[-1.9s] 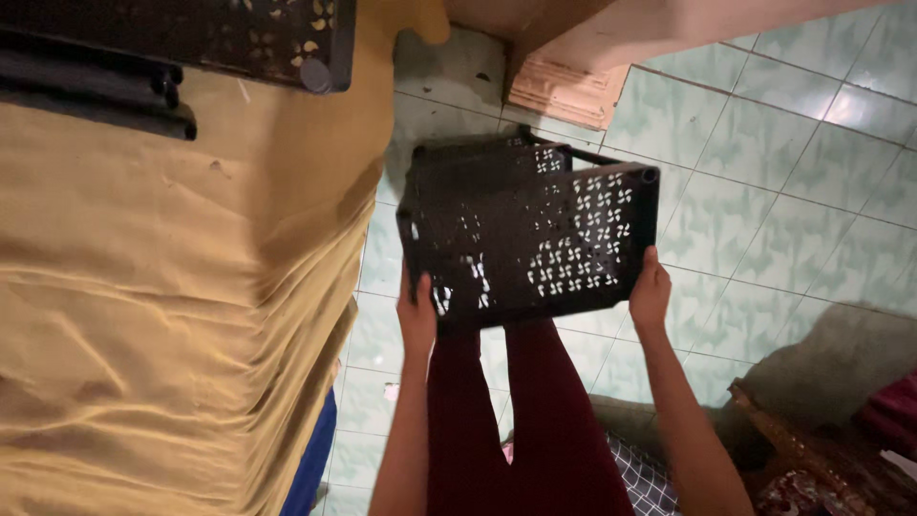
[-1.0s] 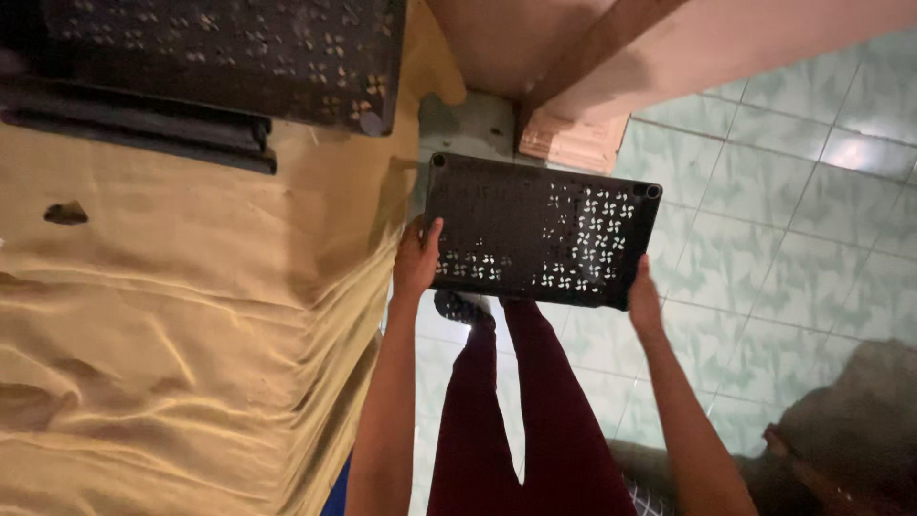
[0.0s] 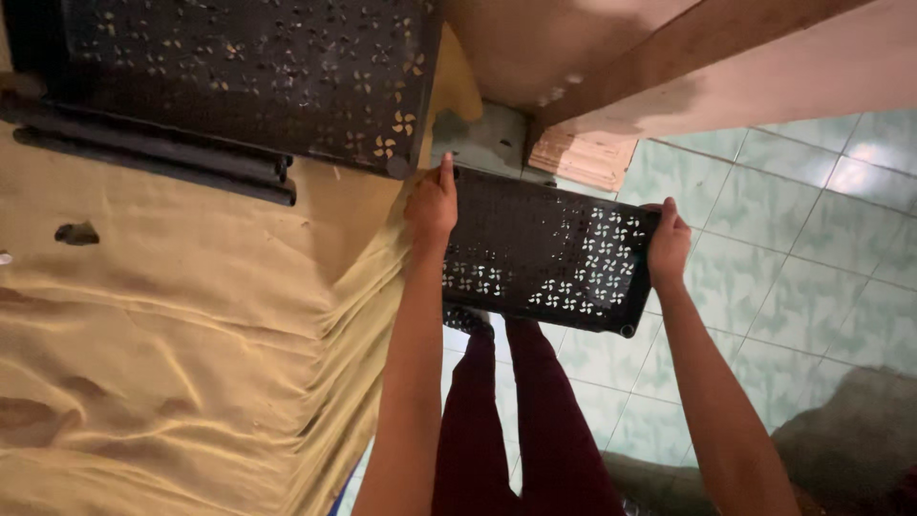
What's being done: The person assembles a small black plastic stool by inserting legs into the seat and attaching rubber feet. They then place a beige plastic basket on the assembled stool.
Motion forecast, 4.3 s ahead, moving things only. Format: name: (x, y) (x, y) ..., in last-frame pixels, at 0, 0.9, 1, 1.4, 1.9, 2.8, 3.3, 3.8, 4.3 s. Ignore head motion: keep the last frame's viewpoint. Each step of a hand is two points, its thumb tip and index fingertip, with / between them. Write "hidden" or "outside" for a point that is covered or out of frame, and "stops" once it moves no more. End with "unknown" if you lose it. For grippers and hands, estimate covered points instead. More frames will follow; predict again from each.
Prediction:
black plastic tiered rack: (545, 251) (501, 275) (501, 275) (501, 275) (501, 275) (510, 249) (505, 243) (498, 250) (525, 269)
black plastic tube leg: (155, 166) (155, 166) (155, 166) (240, 250) (596, 292) (743, 238) (715, 251) (691, 261) (718, 265)
left hand: (447, 158)/(445, 174) (379, 327)/(379, 306) (363, 332)/(362, 310) (321, 314)/(316, 280) (540, 353)/(536, 328) (622, 235)/(626, 212) (617, 236)/(622, 211) (615, 235)/(616, 216) (589, 277)/(602, 247)
right hand: (670, 200)/(645, 211) (316, 259)/(308, 238) (264, 244)/(254, 215) (317, 299)/(311, 278) (527, 366)/(553, 305) (747, 202)/(726, 245) (709, 220)/(697, 253) (706, 233)/(676, 258) (707, 226)/(676, 245)

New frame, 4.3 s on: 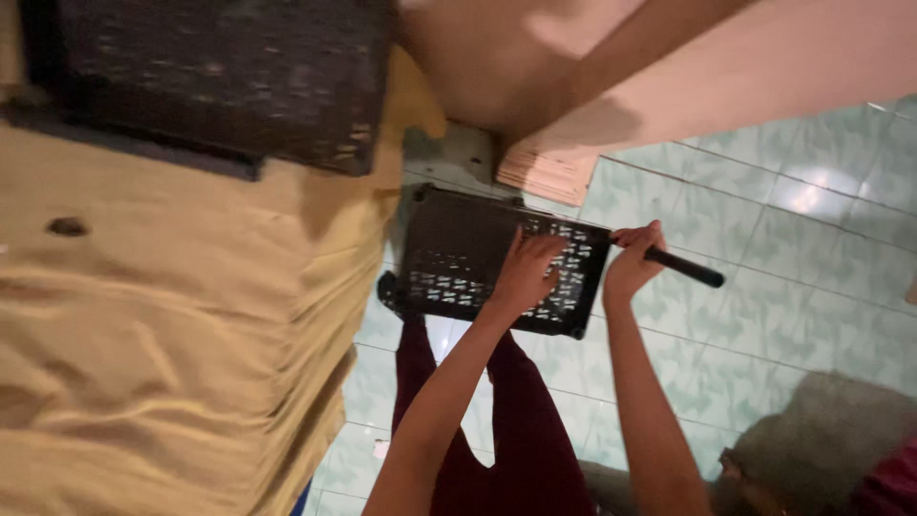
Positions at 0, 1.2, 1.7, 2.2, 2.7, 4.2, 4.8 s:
black plastic tiered rack: (494, 262) (435, 333) (435, 333) (435, 333) (479, 276) (510, 252) (506, 240)
black plastic tube leg: (132, 140) (122, 157) (289, 251) (484, 267) (454, 201) (452, 230) (483, 236)
left hand: (555, 271)/(567, 243) (228, 243)/(220, 215) (308, 290)/(318, 278) (420, 283)/(426, 267) (407, 252)/(400, 223) (416, 236)/(412, 232) (410, 226)/(406, 208)
right hand: (659, 223)/(633, 241) (216, 229)/(214, 201) (295, 359)/(302, 314) (449, 246)/(455, 280) (435, 178)/(427, 203) (418, 194)/(425, 202) (419, 196)/(421, 199)

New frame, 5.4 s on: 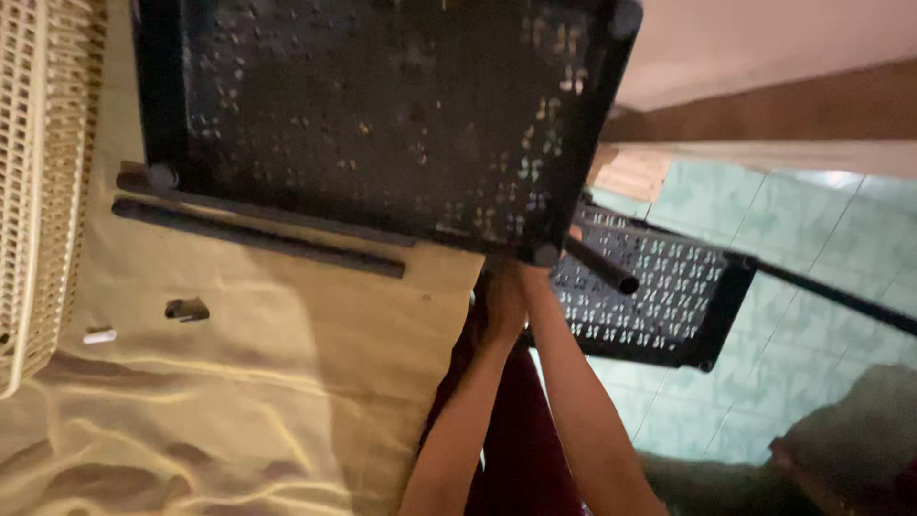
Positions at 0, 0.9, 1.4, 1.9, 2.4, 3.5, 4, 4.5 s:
black plastic tiered rack: (645, 291) (627, 378) (627, 378) (627, 378) (627, 378) (655, 325) stops
black plastic tube leg: (595, 261) (657, 317) stops
black plastic tube leg: (258, 238) (258, 238) (346, 340) (697, 480) (782, 466) (765, 445) (779, 453) (791, 458)
left hand: (530, 267)/(519, 251) (532, 466)/(537, 435) (472, 472)/(474, 439) (608, 445)/(613, 435) (673, 397)/(672, 375) (683, 382)/(676, 370) stops
right hand: (532, 221)/(533, 221) (432, 397)/(433, 374) (452, 513)/(457, 469) (644, 482)/(652, 470) (803, 452)/(764, 463) (757, 407)/(743, 427) (759, 408)/(751, 433) (798, 448)/(782, 463)

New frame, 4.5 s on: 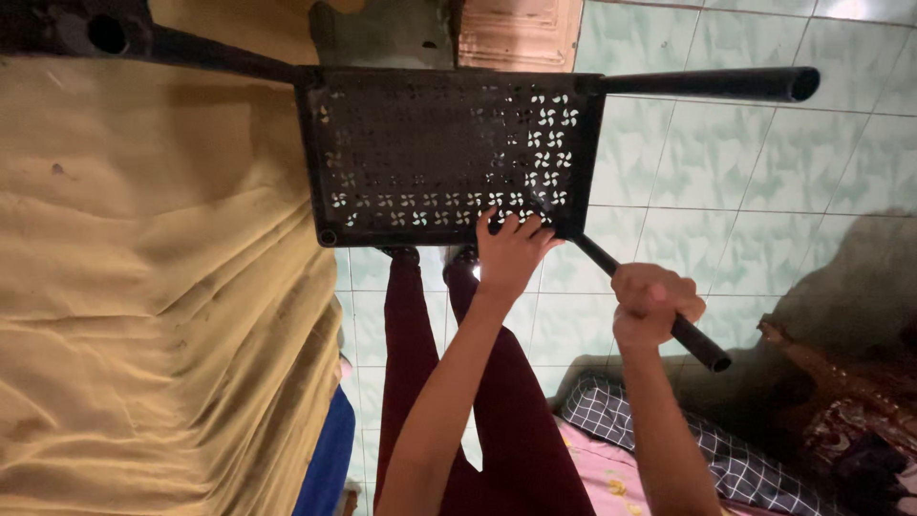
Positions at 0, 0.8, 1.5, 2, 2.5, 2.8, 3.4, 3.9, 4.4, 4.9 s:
black plastic tiered rack: (450, 155) (424, 263) (424, 263) (424, 263) (424, 263) (424, 263) (493, 158) (485, 150) (483, 158) (477, 150)
black plastic tube leg: (652, 301) (645, 352) (671, 311) stops
black plastic tube leg: outside outside outside outside (328, 289) (410, 266) (369, 287) (347, 277) (346, 286) (273, 305)
left hand: (562, 244)/(545, 235) (483, 306)/(485, 284) (120, 311)/(93, 278) (3, 317)/(13, 269) (368, 304)/(363, 272) (407, 264)/(401, 221) (397, 216)/(409, 210) (395, 210)/(417, 210) (398, 208)/(413, 201) (402, 202)/(415, 199)
right hand: (656, 284)/(656, 313) (594, 284)/(620, 275) (75, 275)/(23, 243) (67, 304)/(58, 273) (342, 318)/(350, 256) (399, 223)/(435, 265) (383, 242)/(418, 275) (354, 245)/(392, 267) (364, 246)/(395, 280) (289, 284)/(309, 297)

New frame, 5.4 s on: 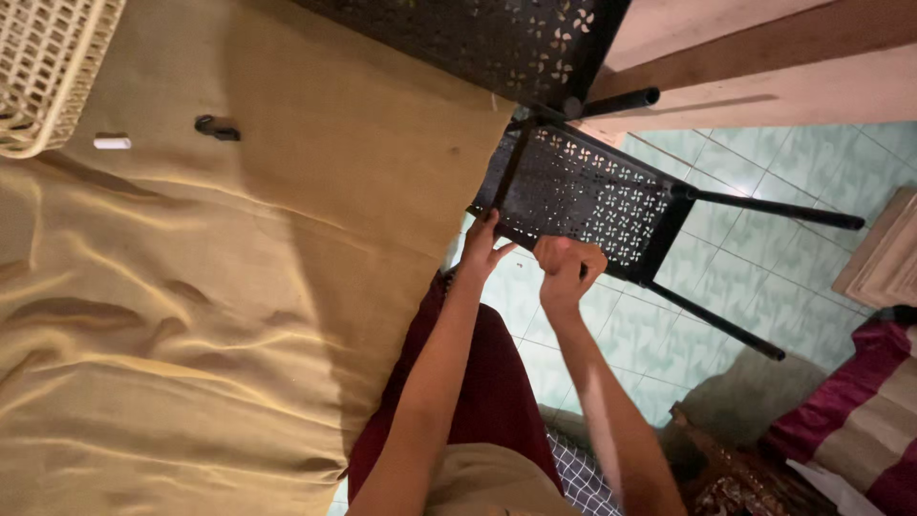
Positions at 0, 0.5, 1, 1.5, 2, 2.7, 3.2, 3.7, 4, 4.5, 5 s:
black plastic tiered rack: (590, 198) (586, 205) (590, 204) (586, 260) stops
black plastic tube leg: (547, 251) (542, 263) (533, 267) (528, 264) (516, 198) hidden hidden hidden hidden hidden hidden
black perforated plastic tray: (480, 43) (480, 43) (480, 43) (480, 43) (553, 58) (681, 147) outside (884, 349) (888, 366) stops
left hand: (495, 210)/(497, 205) (488, 210)/(492, 209) (485, 210)/(490, 210) (490, 201)/(483, 181) (480, 196)/(474, 169) (299, 181)/(332, 138) (574, 254)/(549, 242) (562, 254)/(535, 246) (568, 263)/(541, 244) (567, 261)/(547, 237) (570, 282)/(545, 241)
right hand: (565, 242)/(570, 272) (523, 264)/(536, 272) (534, 235)/(526, 267) (532, 274)/(533, 245) (564, 139)/(555, 119) (693, 246)/(682, 205) (790, 335)/(763, 320) (769, 319)/(741, 305) (770, 328)/(738, 325) (767, 335)/(744, 318) (762, 334)/(738, 320)

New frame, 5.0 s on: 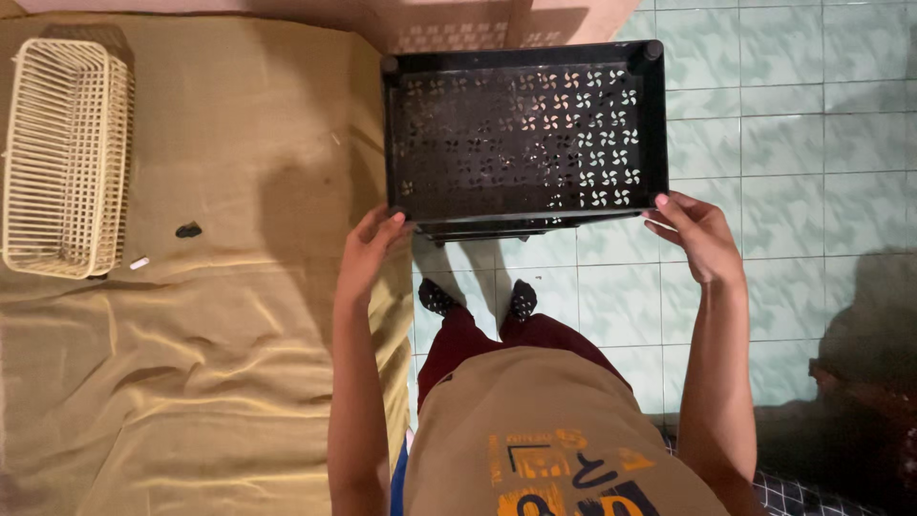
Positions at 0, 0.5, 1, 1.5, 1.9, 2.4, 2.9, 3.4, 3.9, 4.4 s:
left hand: (397, 217)/(395, 204) (398, 221)/(400, 209) (397, 223)/(400, 215) (392, 230)/(395, 219) (393, 232)/(393, 219) (399, 218)/(392, 200) (412, 98)/(401, 71) (408, 107)/(399, 70) (410, 109)/(400, 72) (407, 107)/(400, 81)
right hand: (662, 197)/(653, 200) (660, 208)/(651, 205) (661, 210)/(647, 211) (658, 220)/(646, 216) (658, 223)/(643, 218) (674, 199)/(647, 195) (674, 63)/(623, 77) (673, 64)/(632, 73) stops

